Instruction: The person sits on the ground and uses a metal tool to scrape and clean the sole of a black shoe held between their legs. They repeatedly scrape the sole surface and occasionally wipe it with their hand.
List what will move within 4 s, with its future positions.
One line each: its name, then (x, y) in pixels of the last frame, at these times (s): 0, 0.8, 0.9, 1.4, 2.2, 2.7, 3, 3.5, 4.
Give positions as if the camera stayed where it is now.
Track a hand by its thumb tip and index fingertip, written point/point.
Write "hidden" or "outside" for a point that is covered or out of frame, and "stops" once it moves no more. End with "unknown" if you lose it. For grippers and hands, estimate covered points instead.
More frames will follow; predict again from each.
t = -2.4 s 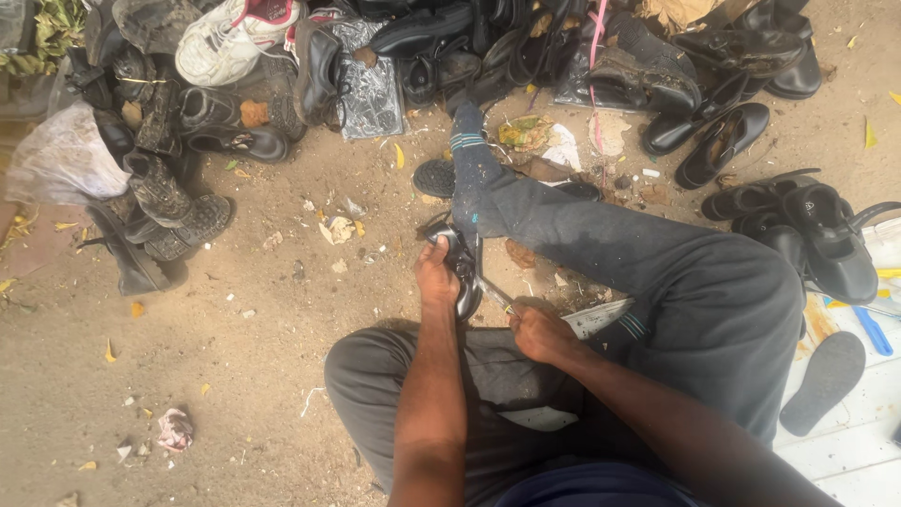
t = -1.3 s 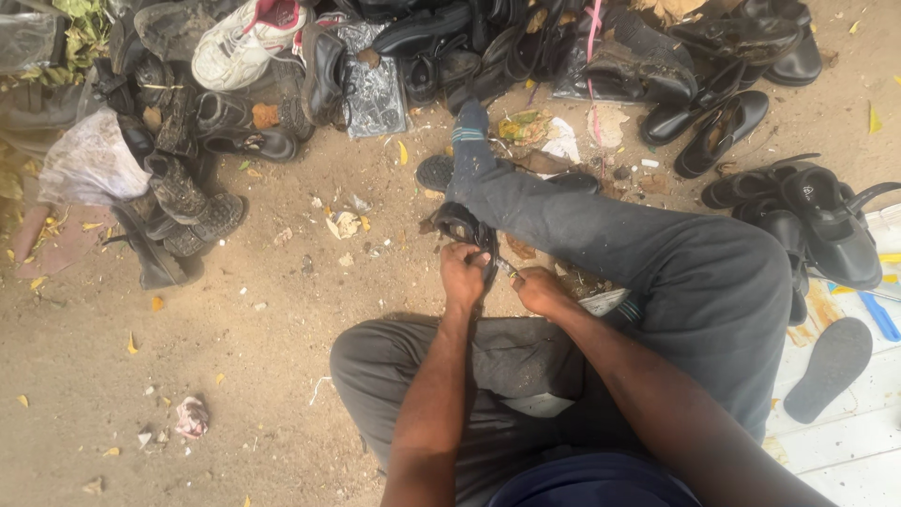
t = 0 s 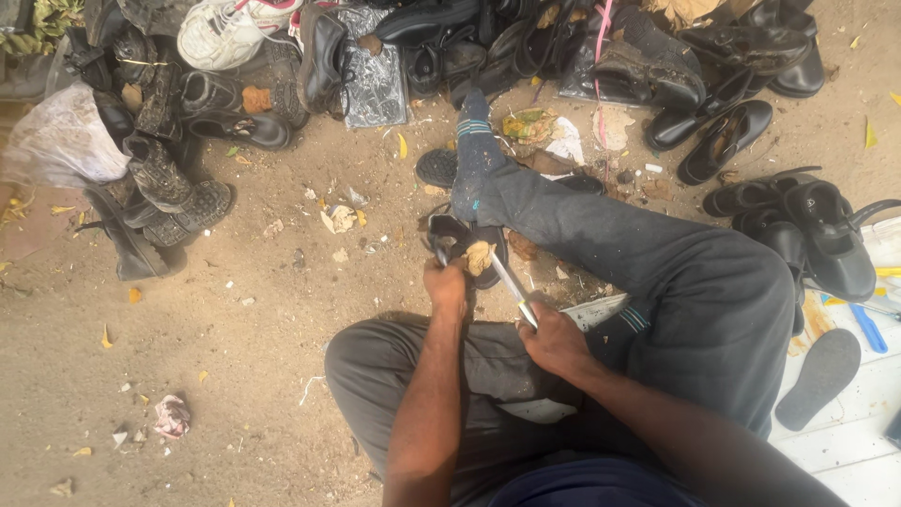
knife with yellow handle: (515, 293) (634, 160) (510, 244) (478, 268) (462, 282) (500, 283) (488, 278) (520, 252) (628, 169)
black strap shoe (upper): (453, 245) (446, 235) (445, 235) (445, 245) (420, 277) (425, 236) (449, 237) (442, 259) (598, 228)
left hand: (468, 261)/(458, 258) (454, 257)/(438, 250) (457, 257)/(439, 251) (456, 261)/(435, 254) (441, 284)/(422, 279) (436, 256)/(413, 239) (468, 271)/(446, 243) (446, 282)/(441, 271) (524, 309)/(504, 282)
right hand: (515, 323)/(523, 312) (658, 189)/(648, 187) (542, 259)/(537, 245) (486, 279)/(484, 266) (480, 298)/(476, 298) (511, 293)/(510, 289) (505, 288)/(496, 276) (522, 279)/(522, 277) (627, 207)/(626, 196)

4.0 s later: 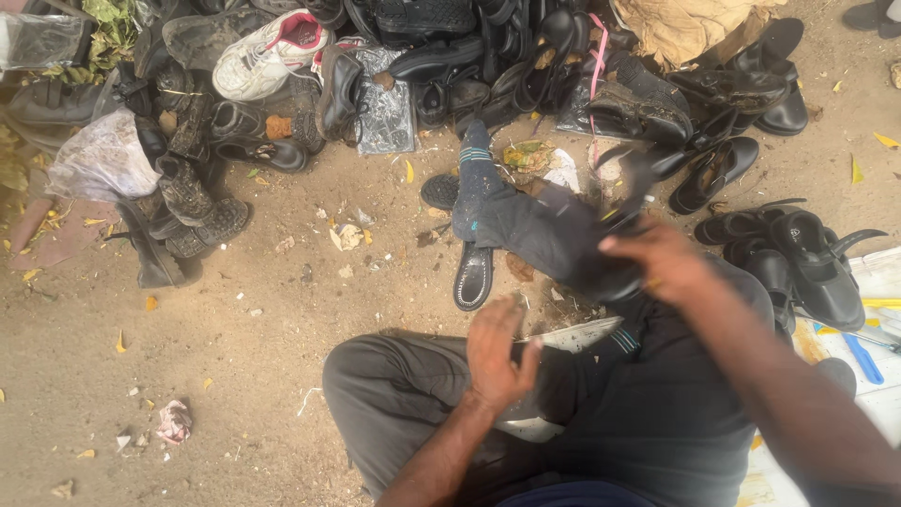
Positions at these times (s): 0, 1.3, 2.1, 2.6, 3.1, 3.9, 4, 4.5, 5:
knife with yellow handle: (626, 197) (658, 95) (467, 251) (526, 299) (508, 285) (489, 281) stops
dusty black leather shoe (upper): (641, 115) (641, 115) (457, 299) (436, 306) (454, 266) (443, 273) (444, 271) (450, 269) (455, 269)
left hand: (524, 331)/(505, 303) (425, 278)/(411, 266) (431, 292)/(427, 289) (434, 318)/(424, 309) (455, 273)/(452, 266) (465, 278)/(457, 257) (465, 277)/(460, 262) stops
right hand: (626, 233)/(626, 223) (655, 142)/(672, 124) (483, 278)/(489, 272) (518, 325)/(535, 332) (519, 311)/(529, 306) (500, 297)/(501, 279) (495, 291)/(496, 277) (506, 293)/(507, 284) (502, 297)/(503, 290)

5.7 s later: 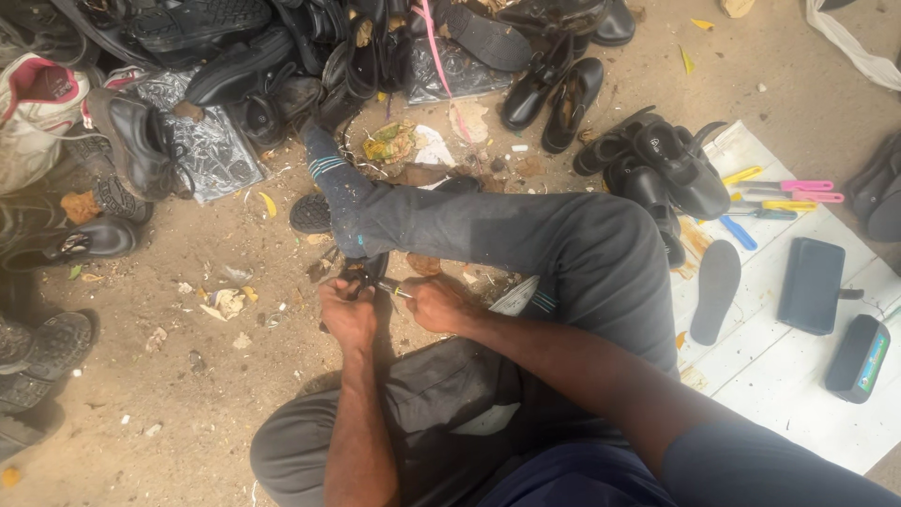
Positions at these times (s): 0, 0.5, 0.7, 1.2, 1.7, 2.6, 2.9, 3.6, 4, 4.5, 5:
knife with yellow handle: (391, 289) (390, 295) (398, 308) (390, 309) (390, 337) (421, 324) (422, 321) (432, 323) (426, 340) (440, 345) (400, 276)
dusty black leather shoe (upper): (355, 282) (357, 283) (357, 280) (352, 277) (355, 282) (389, 284) (393, 283) (406, 280) (403, 281) (405, 282) (354, 312)
left hand: (370, 285)/(348, 281) (367, 288)/(342, 285) (365, 287)/(338, 285) (364, 287)/(334, 286) (358, 287)/(331, 282) (393, 289)/(389, 287) (394, 289)/(390, 284) (399, 281)/(395, 279) (394, 280)/(388, 282) (411, 315)/(412, 296) (368, 285)/(367, 275)
right hand: (409, 302)/(409, 295) (401, 308)/(400, 309) (408, 321)/(403, 312) (402, 326)/(401, 322) (406, 350)/(403, 341) (429, 344)/(431, 324) (427, 341)/(428, 321) (429, 341)/(427, 340) (422, 346)/(415, 345) (433, 356)/(431, 351) (420, 291)/(420, 288)

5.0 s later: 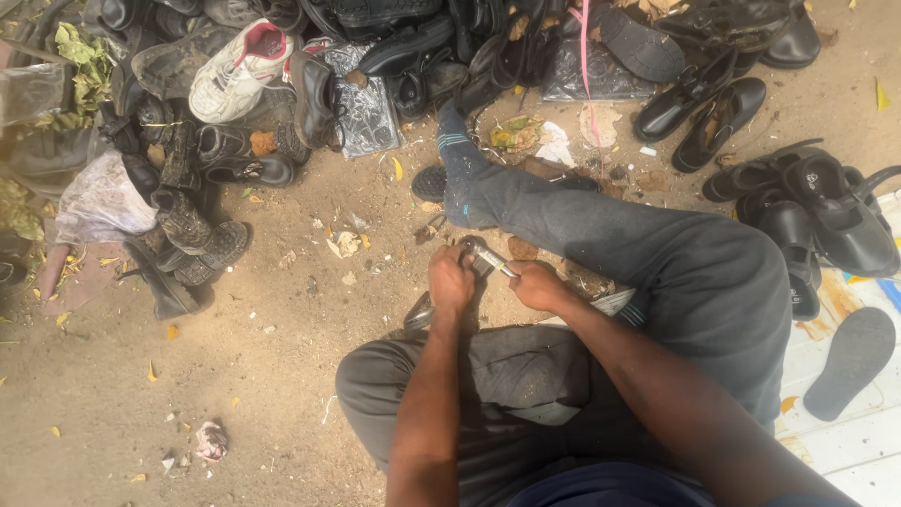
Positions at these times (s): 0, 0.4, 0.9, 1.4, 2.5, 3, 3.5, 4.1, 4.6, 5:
knife with yellow handle: (496, 262) (506, 264) (508, 269) (500, 275) (490, 288) (501, 322) (508, 306) (518, 314) (515, 340) (506, 335)
dusty black leather shoe (upper): (445, 282) (469, 285) (462, 286) (461, 284) (467, 273) (465, 273) (471, 274) (478, 249) (480, 250) (460, 263)
left hand: (464, 261)/(465, 252) (485, 259)/(478, 253) (478, 262)/(479, 261) (477, 264)/(476, 260) (468, 263)/(463, 257) (460, 261)/(452, 256) (480, 308)/(471, 304) (496, 280)/(489, 275) (493, 276)/(495, 276) (471, 275)/(478, 273)
right hand: (509, 281)/(511, 279) (514, 279)/(514, 264) (523, 284)/(520, 273) (518, 297)/(518, 284) (515, 317)/(513, 311) (524, 346)/(522, 341) (527, 318)/(519, 306) (524, 331)/(530, 326) (518, 357)/(527, 364) (500, 354)/(506, 353)

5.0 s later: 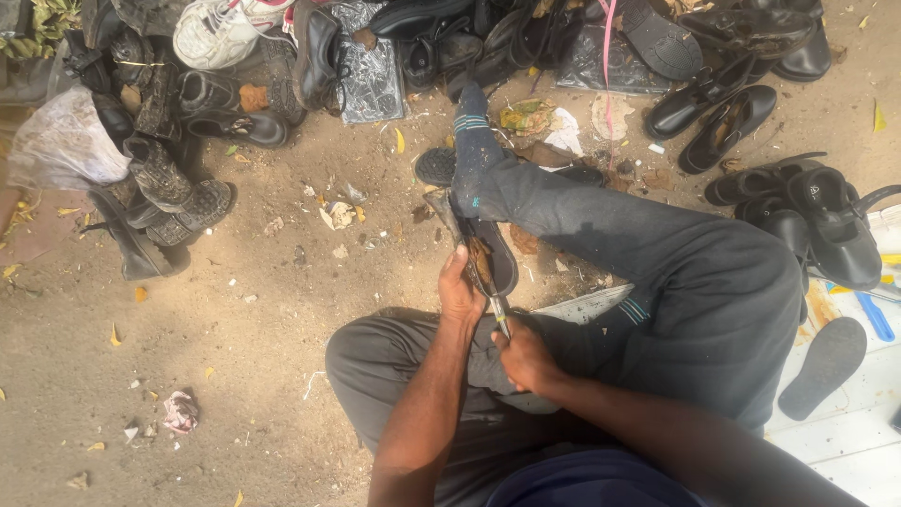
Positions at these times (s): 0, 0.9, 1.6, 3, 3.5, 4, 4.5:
knife with yellow handle: (500, 315) (463, 259) (462, 253) (535, 311) (633, 254) (519, 284) (501, 269)
dusty black leather shoe (upper): (456, 239) (419, 272) (414, 256) (368, 310) (441, 231) (443, 235) (452, 239)
left hand: (467, 253)/(475, 251) (428, 259)/(446, 262) (460, 266)/(444, 267) (423, 303)/(407, 315) (458, 255)/(440, 245) (464, 260)/(459, 249) (454, 266)/(452, 258)
right hand: (493, 334)/(499, 333) (470, 296)/(484, 276) (488, 270)/(482, 253) (560, 324)/(549, 313) (665, 309)/(653, 290) (537, 300)/(531, 282) (525, 287)/(519, 269)

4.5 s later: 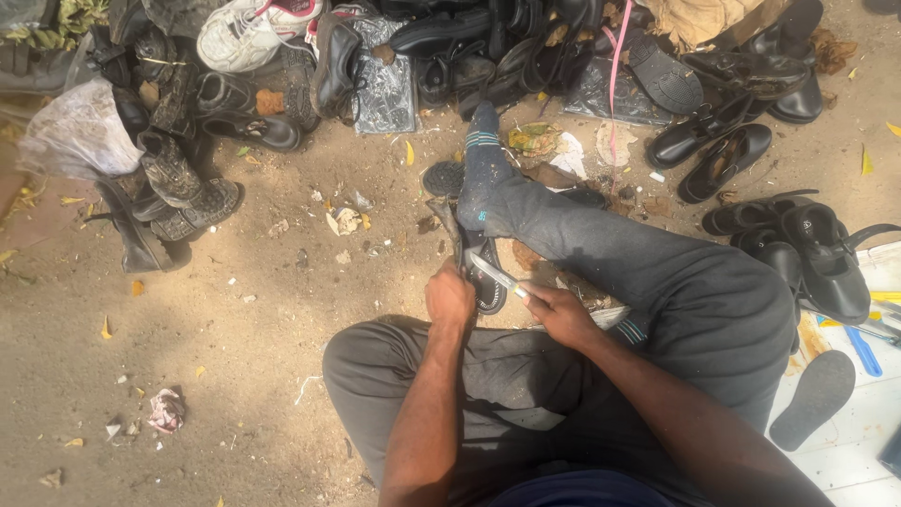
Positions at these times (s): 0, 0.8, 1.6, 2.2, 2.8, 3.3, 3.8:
knife with yellow handle: (503, 279) (528, 221) (509, 270) (538, 268) (531, 252) (515, 257) (523, 302)
dusty black leather shoe (upper): (456, 246) (517, 265) hidden hidden hidden hidden hidden
black stitched shoe sole: (486, 275) (486, 275) (457, 283) (502, 300) (496, 377) hidden hidden
left hand: (457, 273)/(454, 265) (547, 329)/(524, 302) (448, 299)/(455, 297) (476, 309)/(493, 309) (469, 365)/(471, 372) (115, 204)/(107, 186) (573, 81)/(556, 44)
right hand: (525, 299)/(521, 280) (540, 257)/(541, 246) (511, 299)/(520, 293) (515, 291)/(522, 279) (528, 277)/(539, 276) (516, 284)/(528, 281) (513, 312)/(525, 304)

